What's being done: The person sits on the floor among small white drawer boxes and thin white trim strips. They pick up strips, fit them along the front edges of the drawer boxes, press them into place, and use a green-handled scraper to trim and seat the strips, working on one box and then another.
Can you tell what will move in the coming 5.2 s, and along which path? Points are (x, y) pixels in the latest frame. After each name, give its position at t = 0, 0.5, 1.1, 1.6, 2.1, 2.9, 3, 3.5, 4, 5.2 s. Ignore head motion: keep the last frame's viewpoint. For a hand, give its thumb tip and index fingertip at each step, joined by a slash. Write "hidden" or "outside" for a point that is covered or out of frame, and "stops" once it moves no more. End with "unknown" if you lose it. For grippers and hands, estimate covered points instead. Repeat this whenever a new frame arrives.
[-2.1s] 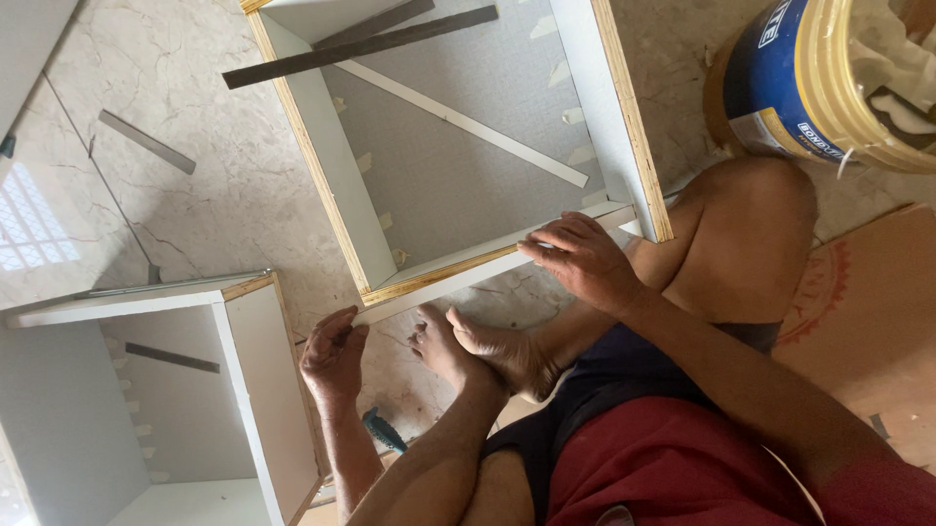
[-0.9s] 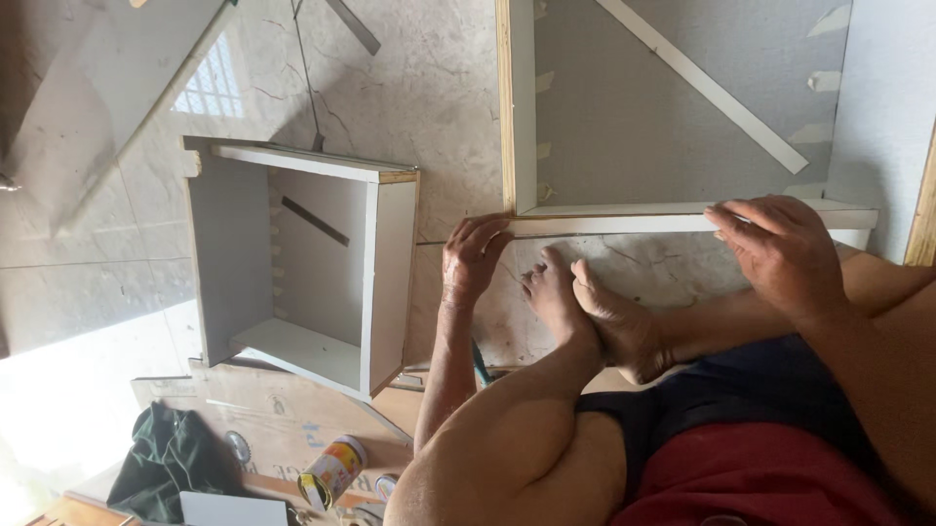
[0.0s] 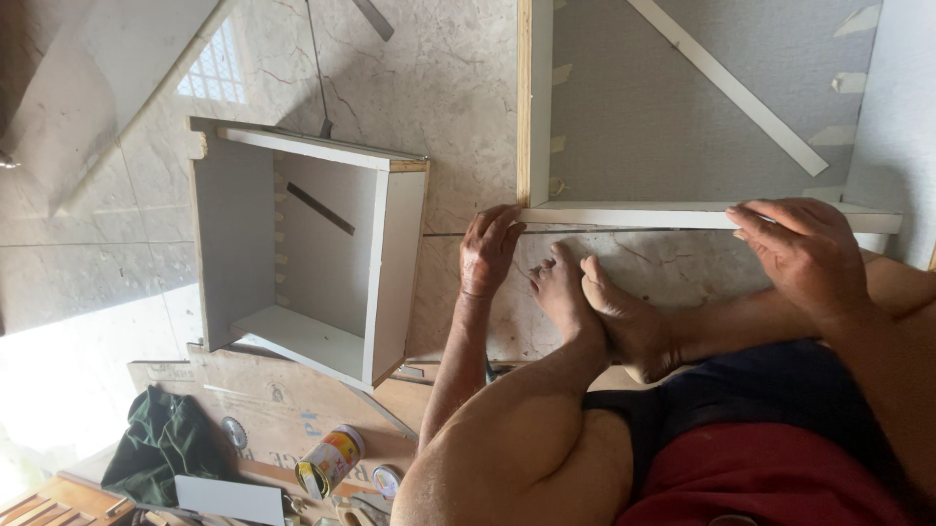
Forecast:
white trim strip: (702, 219) (706, 218) (694, 208) (696, 206) (692, 208) (683, 213) (682, 207) (692, 202) (702, 199) (705, 202)
left hand: (520, 224)/(515, 210) (523, 222)/(515, 205) (553, 225)/(546, 194) (583, 217)/(582, 196) (567, 236)/(551, 193) (530, 247)/(521, 215) (534, 240)/(524, 210) (589, 216)/(591, 192) (613, 235)/(619, 190) (527, 182)/(523, 176)
right hand: (739, 237)/(731, 210) (743, 231)/(737, 211) (744, 224)/(737, 201) (741, 222)/(738, 199) (745, 266)/(781, 205) (790, 287)/(838, 219) (790, 279)/(829, 216) (802, 216)/(795, 193) (738, 240)/(751, 173) (670, 260)/(665, 194)

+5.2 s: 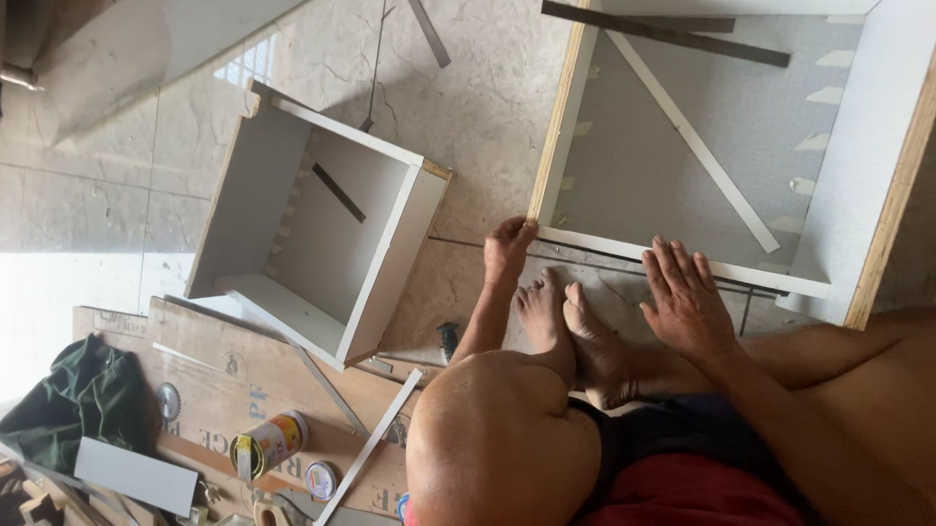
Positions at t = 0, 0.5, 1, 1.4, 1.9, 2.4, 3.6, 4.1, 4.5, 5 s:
large white drawer box with plywood edges: (724, 153) (724, 153) (724, 153) (724, 153) (724, 153) (724, 153) (724, 153) (726, 146) (647, 109) (638, 122)
white trim strip: (679, 263) (627, 249) (652, 256) (673, 262) (675, 262) (676, 262) (536, 185) stops
green-handled scraper: (448, 343) (448, 343) (450, 368) (469, 315) (507, 225) (504, 265) (569, 243) (575, 246) (576, 228) (620, 240)
left hand: (537, 214)/(533, 211) (515, 239)/(517, 241) (464, 392)/(446, 387) (474, 342)/(468, 342) (496, 263)/(491, 254) (493, 301)/(486, 297) (551, 286)/(541, 282) (555, 285)/(546, 279) (550, 271)/(542, 264) (593, 285)/(582, 275)

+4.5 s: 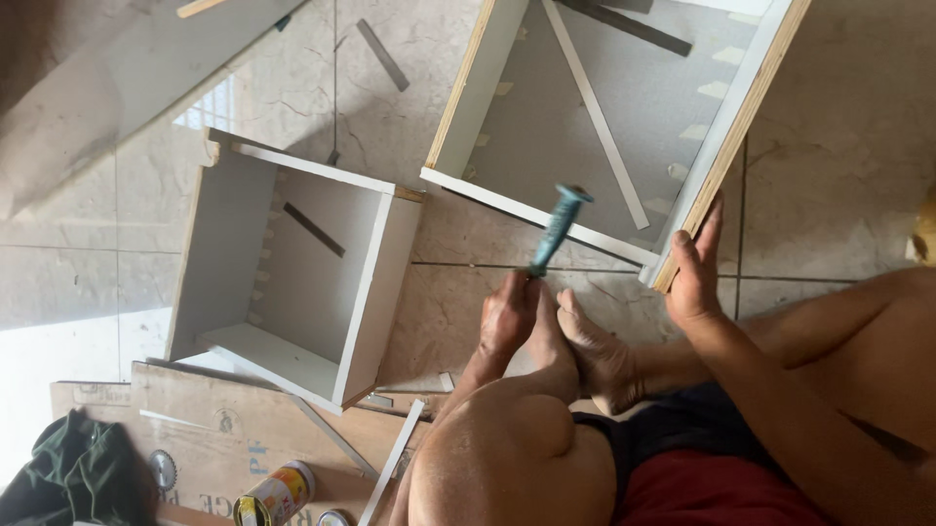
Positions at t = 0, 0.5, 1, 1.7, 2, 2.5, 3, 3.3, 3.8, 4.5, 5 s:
large white drawer box with plywood edges: (607, 110) (607, 121) (610, 122) (599, 106) (603, 91) (598, 84) (600, 88) (598, 86) (600, 94) (601, 91) (628, 96)
green-handled scraper: (554, 237) (601, 242) (608, 224) (583, 215) (530, 180) (445, 159) (414, 166) (389, 155) (407, 196) (395, 184) (420, 227)
left hand: (534, 282)/(526, 277) (579, 291)/(566, 282) (588, 281)/(584, 265) (563, 261)/(559, 248) (516, 234)/(513, 222) (446, 203)/(440, 193) (419, 201)/(415, 191) (393, 196)/(388, 187) (405, 237)/(401, 228) (394, 219)/(390, 211) (427, 254)/(426, 254)
right hand: (682, 239)/(713, 188) (701, 233)/(701, 180) (669, 244)/(665, 209) (640, 241)/(661, 196) (633, 211)/(687, 154) (636, 210)/(678, 152) (633, 208)/(672, 155) (637, 213)/(668, 163) (647, 216)/(676, 167) (642, 215)/(673, 164) (713, 199)/(728, 156)

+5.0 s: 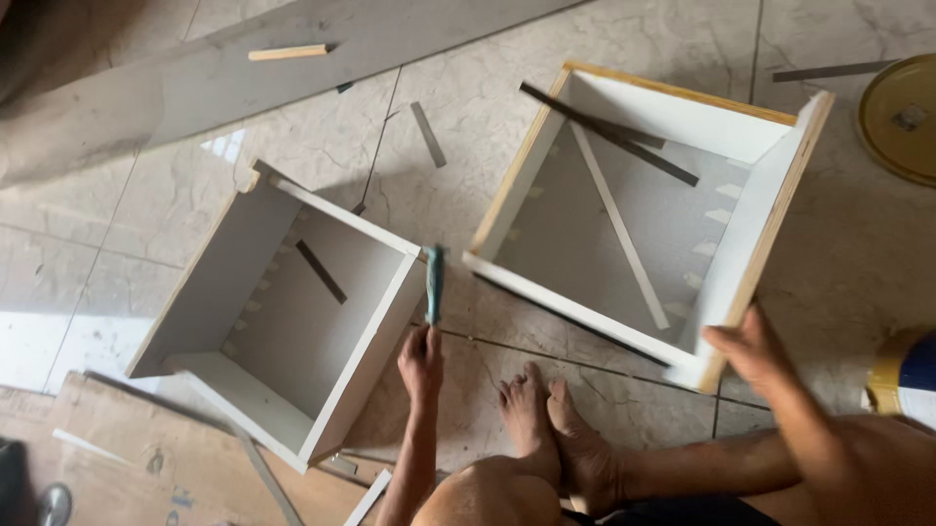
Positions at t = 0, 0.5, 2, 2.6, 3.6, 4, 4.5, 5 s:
large white drawer box with plywood edges: (636, 222) (703, 224) (679, 229) (687, 263) stops
white trim strip with dark backing: (608, 133) (608, 133) (565, 237) (615, 288) (667, 377) (668, 379) (663, 380) (645, 386)
green-handled scraper: (434, 295) (466, 317) (469, 337) stops
left hand: (435, 323)/(432, 322) (481, 329)/(477, 320) (541, 317)/(525, 296) (486, 333)/(490, 332) (506, 342)/(501, 326) (511, 341)/(504, 325) (506, 349)/(495, 323) (501, 365)/(492, 341)
right hand: (702, 325)/(715, 289) (818, 315)/(889, 291) (606, 338)/(614, 320) (664, 374)/(693, 322) (684, 403)/(690, 380) (684, 408)/(690, 384) (684, 407)/(690, 384) (682, 412)/(681, 389)

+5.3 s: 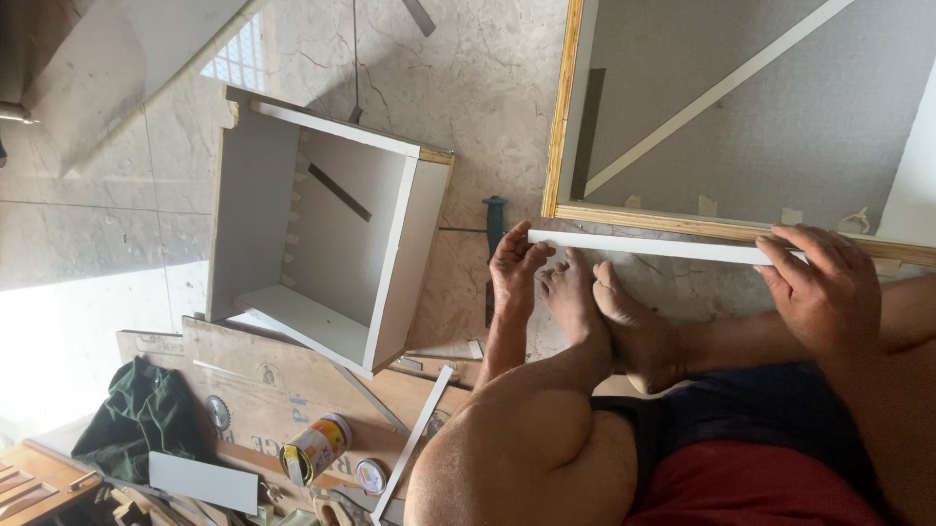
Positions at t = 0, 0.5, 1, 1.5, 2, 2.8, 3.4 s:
white trim strip with dark backing: (695, 251) (638, 241) (554, 168) (534, 114) (589, 75) (593, 82) (591, 69)
left hand: (542, 247)/(530, 225) (534, 227)/(527, 211) (574, 229)/(570, 205) (537, 184)/(531, 168) (575, 129)/(571, 116) (581, 127)/(577, 114) (592, 130)/(573, 100)
right hand: (762, 267)/(764, 247) (712, 275)/(720, 250) (602, 264)/(612, 237) (581, 179)/(588, 176) outside outside outside

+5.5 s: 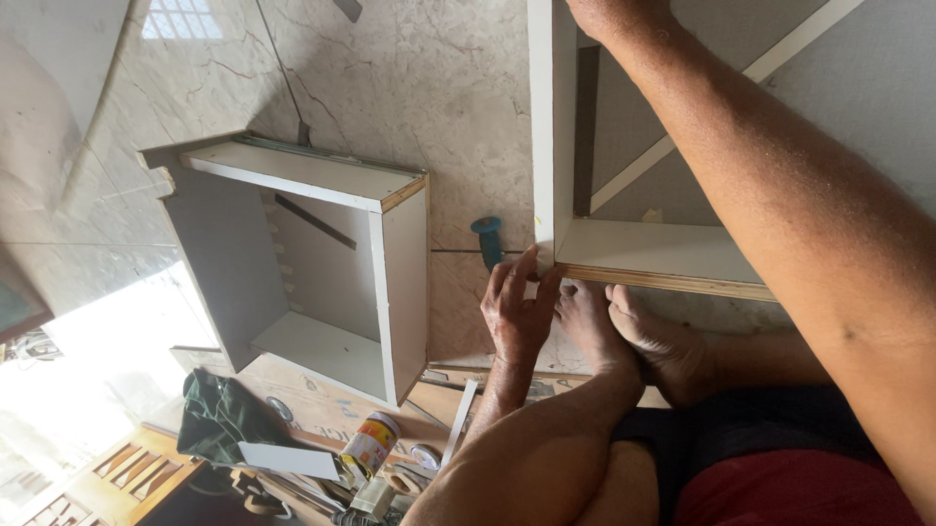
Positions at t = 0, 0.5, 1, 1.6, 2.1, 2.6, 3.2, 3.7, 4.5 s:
white trim strip with dark backing: (543, 102) (545, 87) (549, 64) (562, 39) (568, 57) (567, 44) (564, 41) (565, 32) (542, 72)
left hand: (557, 270)/(536, 247) (550, 263)/(536, 243) (558, 245)/(529, 207) (564, 244)/(535, 196) (568, 254)/(541, 203) (571, 235)/(528, 181) (585, 116)/(497, 41) (585, 21)/outside (506, 224)/(467, 198)

